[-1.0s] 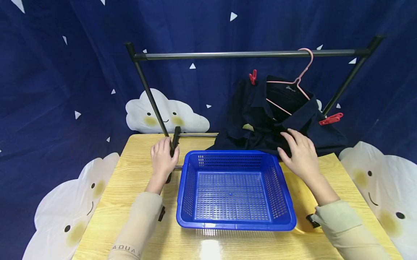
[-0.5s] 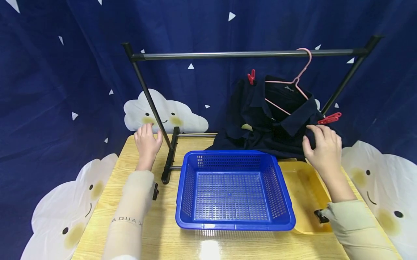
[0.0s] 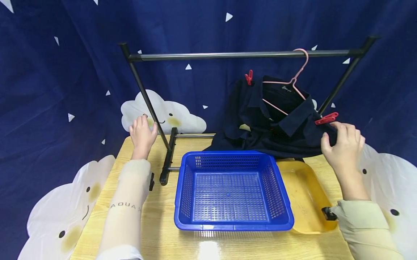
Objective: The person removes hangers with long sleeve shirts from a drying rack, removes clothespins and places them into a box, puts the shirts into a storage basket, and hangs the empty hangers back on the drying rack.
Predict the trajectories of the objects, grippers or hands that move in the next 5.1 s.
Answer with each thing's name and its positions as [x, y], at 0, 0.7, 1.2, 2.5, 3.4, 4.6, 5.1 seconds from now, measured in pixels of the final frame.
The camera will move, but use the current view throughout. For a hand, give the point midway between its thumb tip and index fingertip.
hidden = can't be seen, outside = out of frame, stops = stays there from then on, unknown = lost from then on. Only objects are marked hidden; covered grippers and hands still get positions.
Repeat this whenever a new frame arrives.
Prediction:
pink hanger: [293, 82] [293, 82] [293, 82] [292, 83] [290, 83] [291, 83] [280, 90]
red clothespin: [326, 118] [326, 118] [326, 118] [322, 123] [322, 122] [324, 125] [317, 129]
red clothespin: [249, 77] [249, 77] [249, 77] [249, 77] [249, 77] [248, 70] [237, 77]
right hand: [331, 129] [332, 127] [329, 128] [323, 131] [321, 130] [324, 131] [319, 135]

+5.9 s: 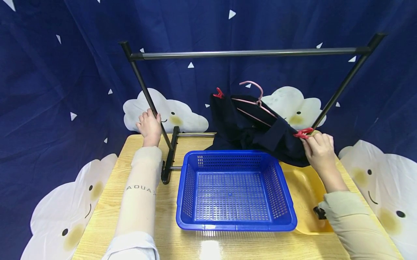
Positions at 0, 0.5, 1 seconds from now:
navy long-sleeve shirt: [255, 131] [247, 135] [238, 136]
pink hanger: [259, 103] [247, 112] [239, 117]
red clothespin: [304, 134] [293, 136] [288, 138]
red clothespin: [218, 93] [208, 103] [195, 107]
right hand: [306, 139] [298, 141] [292, 141]

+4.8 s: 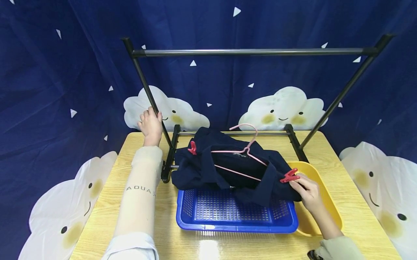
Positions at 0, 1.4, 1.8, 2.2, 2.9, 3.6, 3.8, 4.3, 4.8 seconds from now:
pink hanger: [246, 151] [230, 142] stops
red clothespin: [290, 176] [271, 160] stops
right hand: [292, 182] [276, 168] stops

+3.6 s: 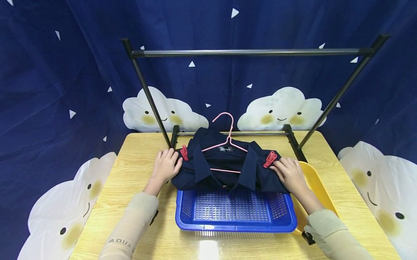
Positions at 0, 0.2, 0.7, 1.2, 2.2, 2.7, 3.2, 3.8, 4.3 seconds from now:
red clothespin: [270, 160] [270, 160] [270, 160] [270, 160] [269, 161] [269, 161] [269, 160] [274, 158] [290, 154]
right hand: [275, 167] [275, 166] [275, 167] [274, 167] [272, 155] [271, 158] [272, 159] [280, 157] [293, 152]

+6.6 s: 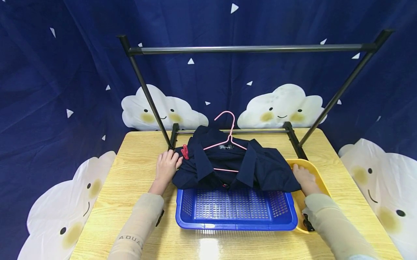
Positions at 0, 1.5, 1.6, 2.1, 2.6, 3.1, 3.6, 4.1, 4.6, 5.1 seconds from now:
navy long-sleeve shirt: [229, 164] [230, 164] [230, 164] [230, 163] [230, 164] [229, 164] [228, 167] [223, 173] [218, 173] [215, 172]
pink hanger: [230, 140] [230, 140] [230, 140] [230, 140] [230, 140] [228, 139] [231, 131] [229, 139] stops
right hand: [296, 170] [293, 167] [293, 163] [279, 140] [252, 137] [229, 137] [210, 139] [196, 143] [189, 145] [187, 146]

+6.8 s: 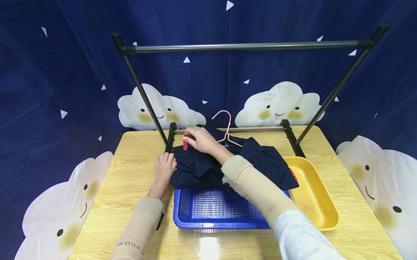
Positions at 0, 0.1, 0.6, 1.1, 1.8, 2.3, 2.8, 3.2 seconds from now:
navy long-sleeve shirt: [215, 168] [216, 168] [224, 166] [228, 164] stops
pink hanger: [227, 139] [227, 139] [227, 137] [230, 119] [227, 139] stops
red clothespin: [186, 142] [188, 142] [195, 135] [214, 134] [256, 134] [288, 142] [308, 157] [311, 171]
right hand: [187, 139] [188, 138] [195, 138] [213, 135] [256, 136] [287, 143] [306, 158] [308, 173]

